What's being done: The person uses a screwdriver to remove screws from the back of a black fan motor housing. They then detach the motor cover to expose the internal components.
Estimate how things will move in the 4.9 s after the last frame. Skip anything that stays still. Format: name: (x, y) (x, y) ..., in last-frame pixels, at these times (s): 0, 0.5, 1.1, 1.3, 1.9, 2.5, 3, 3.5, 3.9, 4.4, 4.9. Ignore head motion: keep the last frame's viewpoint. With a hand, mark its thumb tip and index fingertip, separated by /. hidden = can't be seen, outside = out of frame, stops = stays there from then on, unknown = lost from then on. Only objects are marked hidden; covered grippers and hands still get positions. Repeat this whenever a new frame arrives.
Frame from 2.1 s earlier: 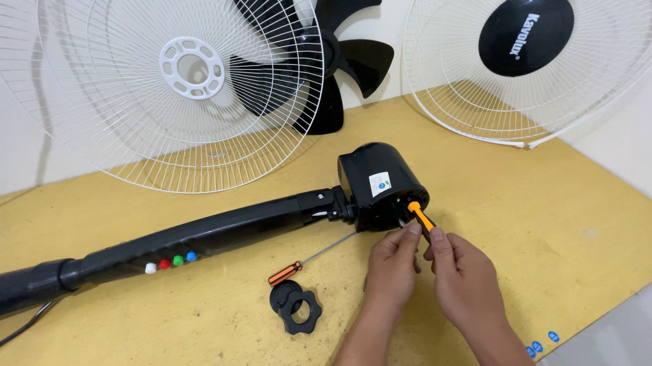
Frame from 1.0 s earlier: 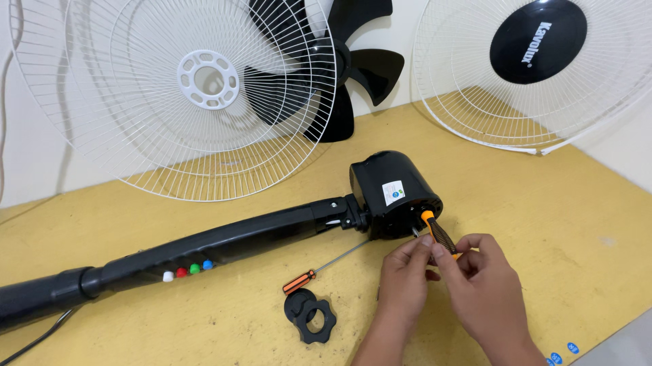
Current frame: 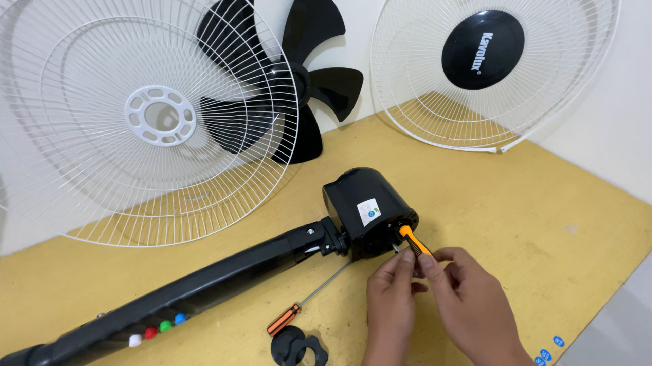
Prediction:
left hand: (408, 254)/(425, 253) (408, 253)/(428, 256) (410, 254)/(429, 257) (410, 253)/(429, 259) (410, 253)/(430, 256) (418, 259)/(429, 251) stops

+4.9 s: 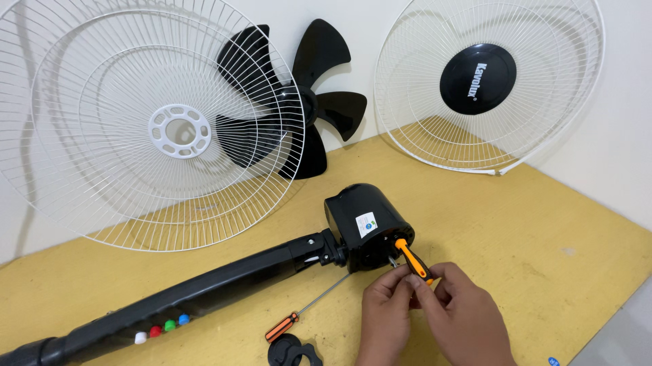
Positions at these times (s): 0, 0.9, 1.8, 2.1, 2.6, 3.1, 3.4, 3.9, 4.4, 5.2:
left hand: (410, 274)/(423, 268) (411, 275)/(423, 270) (411, 273)/(423, 267) (411, 275)/(423, 270) (412, 275)/(423, 271) (411, 277)/(407, 272) (409, 275)/(402, 279) stops

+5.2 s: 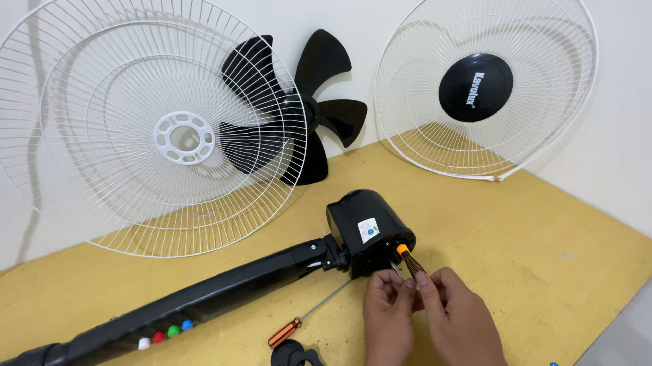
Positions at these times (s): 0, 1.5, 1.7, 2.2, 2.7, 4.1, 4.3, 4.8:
left hand: (410, 280)/(405, 283) (412, 280)/(407, 284) (411, 278)/(406, 283) (413, 280)/(407, 285) (410, 279)/(406, 282) (408, 284)/(406, 288) (412, 289)/(422, 294) (407, 290)/(428, 294)

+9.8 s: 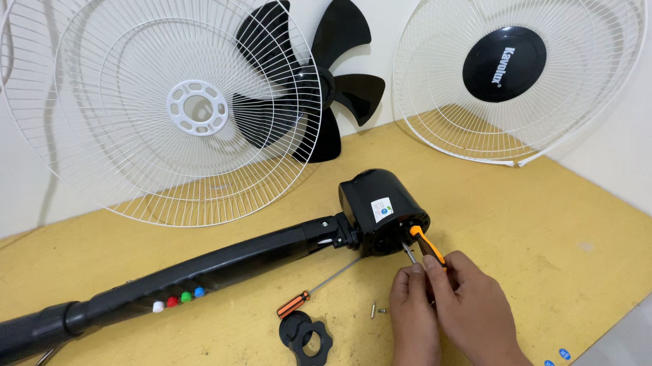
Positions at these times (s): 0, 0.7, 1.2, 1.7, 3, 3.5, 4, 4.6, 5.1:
left hand: (415, 268)/(433, 273) (416, 266)/(430, 273) (417, 268)/(431, 275) (419, 269)/(432, 277) (417, 265)/(427, 273) (418, 264)/(416, 264) (415, 262)/(411, 261) (383, 250)/(374, 220) (382, 252)/(377, 220)

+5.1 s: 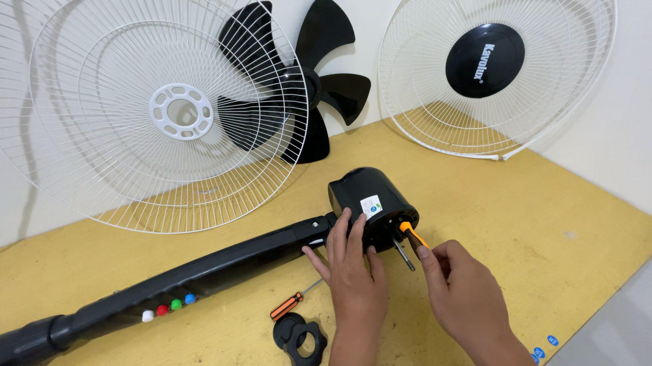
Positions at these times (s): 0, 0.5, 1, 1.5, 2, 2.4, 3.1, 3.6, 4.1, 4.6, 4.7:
right hand: (417, 252)/(435, 264) (415, 257)/(434, 262) (415, 254)/(434, 266) (415, 254)/(431, 267) (408, 255)/(428, 260) (410, 255)/(425, 260) (403, 252)/(427, 253) (412, 250)/(428, 257) (415, 247)/(427, 269) (414, 241)/(424, 265) (407, 244)/(424, 253)

